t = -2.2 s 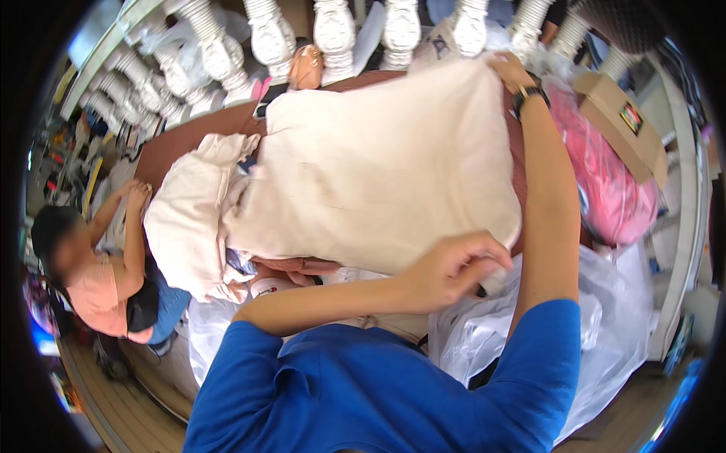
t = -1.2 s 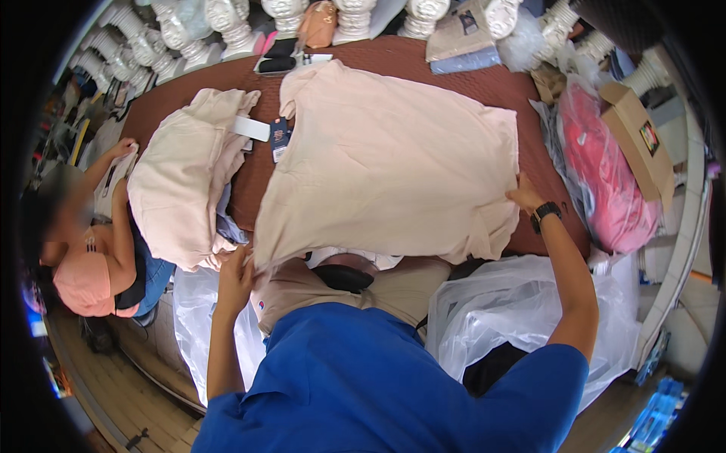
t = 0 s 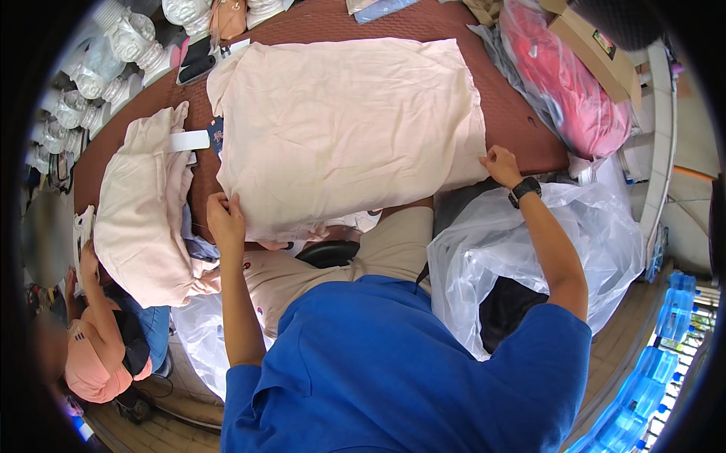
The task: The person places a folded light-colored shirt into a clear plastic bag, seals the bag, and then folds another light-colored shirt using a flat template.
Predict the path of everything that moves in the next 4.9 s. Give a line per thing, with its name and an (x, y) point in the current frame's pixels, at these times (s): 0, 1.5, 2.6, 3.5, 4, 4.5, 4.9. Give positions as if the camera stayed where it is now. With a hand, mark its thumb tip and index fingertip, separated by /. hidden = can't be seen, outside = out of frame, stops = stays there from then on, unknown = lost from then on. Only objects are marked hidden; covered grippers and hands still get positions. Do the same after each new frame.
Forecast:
pale pink long-sleeved shirt: (346, 134) (336, 115) (337, 124) (321, 109) stops
clear plastic sleeve: hidden (480, 55) (580, 144) hidden hidden (507, 18) (288, 75)
cardboard folding template: hidden hidden hidden (614, 202) (615, 193) (513, 23) (301, 69)
left hand: (234, 194)/(224, 195) (244, 44)/(234, 41) (228, 195)/(214, 190) unknown
right hand: (481, 159)/(490, 160) (445, 36)/(451, 36) (477, 118)/(483, 108) (589, 193)/(595, 188) (595, 192)/(599, 192) (551, 21)/(552, 11) (379, 28)/(367, 27)

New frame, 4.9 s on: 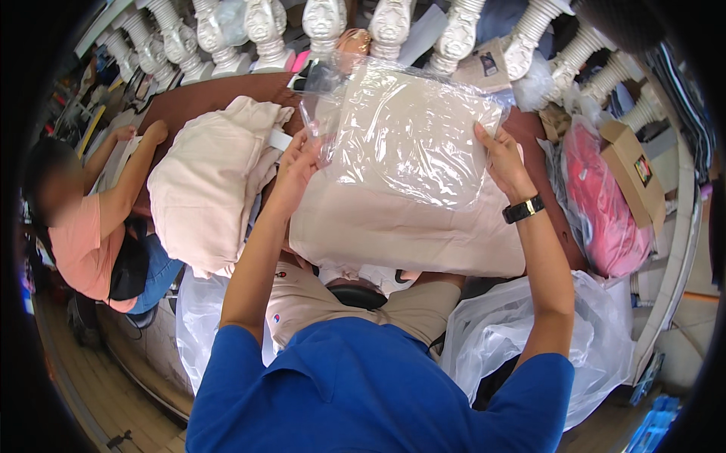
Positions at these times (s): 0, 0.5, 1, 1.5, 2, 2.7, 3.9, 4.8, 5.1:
clear plastic sleeve: (403, 134) (384, 194) (369, 215) (367, 220) (367, 226) (372, 227) (383, 179) (381, 178) (386, 183)
cardboard folding template: (414, 134) (402, 192) (395, 216) (396, 220) (396, 224) (401, 227) (398, 179) (398, 181) (402, 184)
left hand: (321, 144)/(322, 126) (321, 172)/(315, 148) (329, 172)/(328, 167) (325, 177)/(325, 173) (325, 181)/(323, 171) (325, 176)/(330, 178) (311, 194)/(304, 190) (303, 128)/(296, 122) (337, 145)/(329, 141)
right hand: (480, 126)/(470, 121) (452, 165)/(444, 165) (341, 168)/(339, 157) (336, 167)/(337, 167) (338, 175)/(338, 174) (344, 185)/(348, 178) (358, 221)/(359, 200) (358, 204)/(359, 188) (362, 171)/(367, 153)

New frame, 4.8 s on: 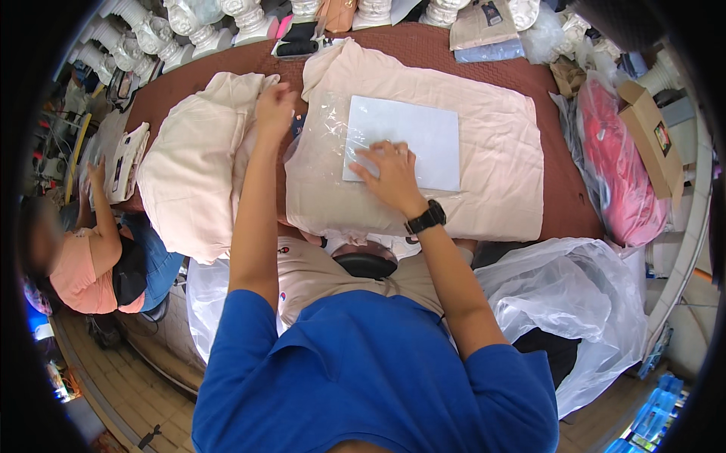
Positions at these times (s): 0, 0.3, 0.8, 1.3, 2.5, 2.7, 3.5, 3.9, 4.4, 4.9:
pale pink long-sleeved shirt: (465, 153) (465, 153) (465, 153) (465, 153) (465, 153) (465, 153) (465, 153) (465, 153) (465, 153) (436, 139)
clear plastic sleeve: (386, 138) (391, 143) (380, 143) (389, 144) (540, 339) (552, 374) (543, 356) (535, 342) stops
cardboard folding template: (403, 142) (408, 144) (399, 144) (399, 147) (444, 277) (419, 221) (400, 57) (372, 137) (366, 140) (364, 138)
left hand: (295, 93)/(287, 88) (334, 107)/(326, 104) (331, 128)/(327, 117) (336, 133)/(332, 130) (390, 230)/(401, 216) (353, 173)/(356, 148) (290, 45)/(304, 36) (314, 132)/(323, 130) (314, 134)/(312, 121) (314, 83)/(311, 80)
right hand: (360, 169)/(360, 152) (363, 133)/(367, 113) (427, 116)/(447, 102) (460, 135)/(466, 135) (592, 338)/(588, 331) (607, 344)/(611, 338) (501, 65)/(492, 51) (443, 140)/(427, 131) (412, 158)/(416, 140) (374, 149)/(382, 129)

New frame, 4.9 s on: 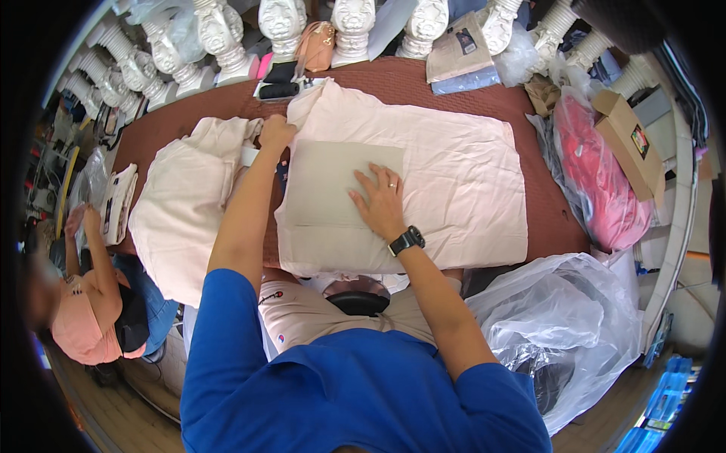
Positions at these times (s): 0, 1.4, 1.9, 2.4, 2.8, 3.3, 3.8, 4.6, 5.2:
pale pink long-sleeved shirt: (414, 181) (397, 193) (397, 200) (395, 197) (400, 194) (412, 198) stops
left hand: (289, 127)/(286, 124) (276, 188)/(269, 180) (276, 210)/(272, 205) (277, 210)/(273, 206) (275, 210)/(273, 206) (286, 203)/(281, 193) (301, 232)/(303, 201) (302, 230)/(303, 200) (314, 215)/(322, 197)

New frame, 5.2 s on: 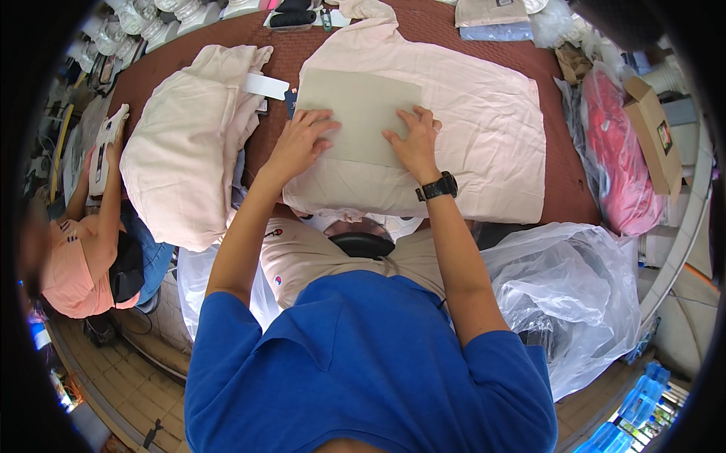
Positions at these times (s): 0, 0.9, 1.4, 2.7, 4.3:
pale pink long-sleeved shirt: (440, 136) (421, 151) (412, 116) (438, 114) (407, 101)
cardboard folding template: (358, 118) (358, 119) hidden (405, 98) (405, 98)
left hand: (326, 145)/(336, 126) (327, 144)/(345, 127) (329, 91)/(332, 91) (322, 111)/(321, 98) (327, 106)/(321, 94)
right hand: (388, 134)/(399, 112) (348, 221)/(352, 217) (408, 83)/(426, 92) (535, 166)/(541, 167) (376, 25)/(379, 13)

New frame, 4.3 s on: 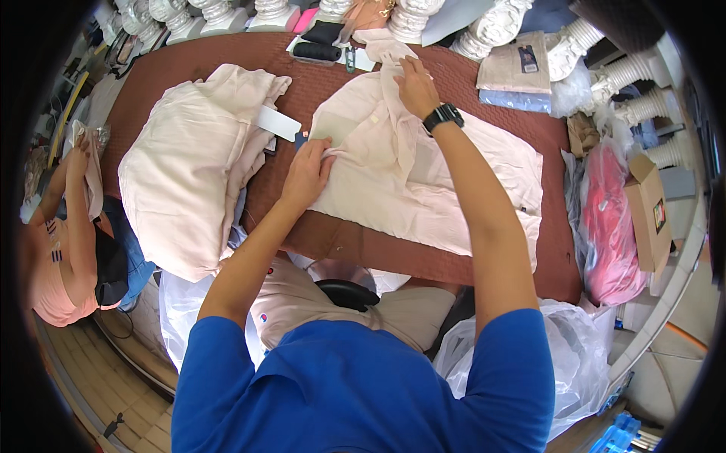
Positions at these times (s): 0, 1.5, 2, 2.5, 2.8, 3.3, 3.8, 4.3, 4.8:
pale pink long-sleeved shirt: (414, 170) (425, 168) (426, 162) (429, 162) (409, 169) (408, 188) (410, 188) (416, 186) (416, 190)
cardboard folding template: (331, 127) (331, 127) (331, 127) (331, 127) (331, 127) (331, 127) (382, 151) (384, 148) (377, 145)
left hand: (333, 156)/(329, 143) (371, 125)/(370, 116) (372, 124)/(368, 121) (368, 119)/(367, 115) (361, 129)/(356, 127) (319, 221)/(323, 192) (319, 245)/(320, 207) (330, 241)/(329, 215) (334, 240)/(334, 213)
right hand: (395, 75)/(400, 62) (392, 132)/(392, 122) (394, 132)/(397, 123) (398, 127)/(399, 122) (412, 126)/(419, 116) (411, 156)/(414, 147) (409, 158)/(411, 149) (407, 148)/(413, 134) (393, 162)/(410, 136)

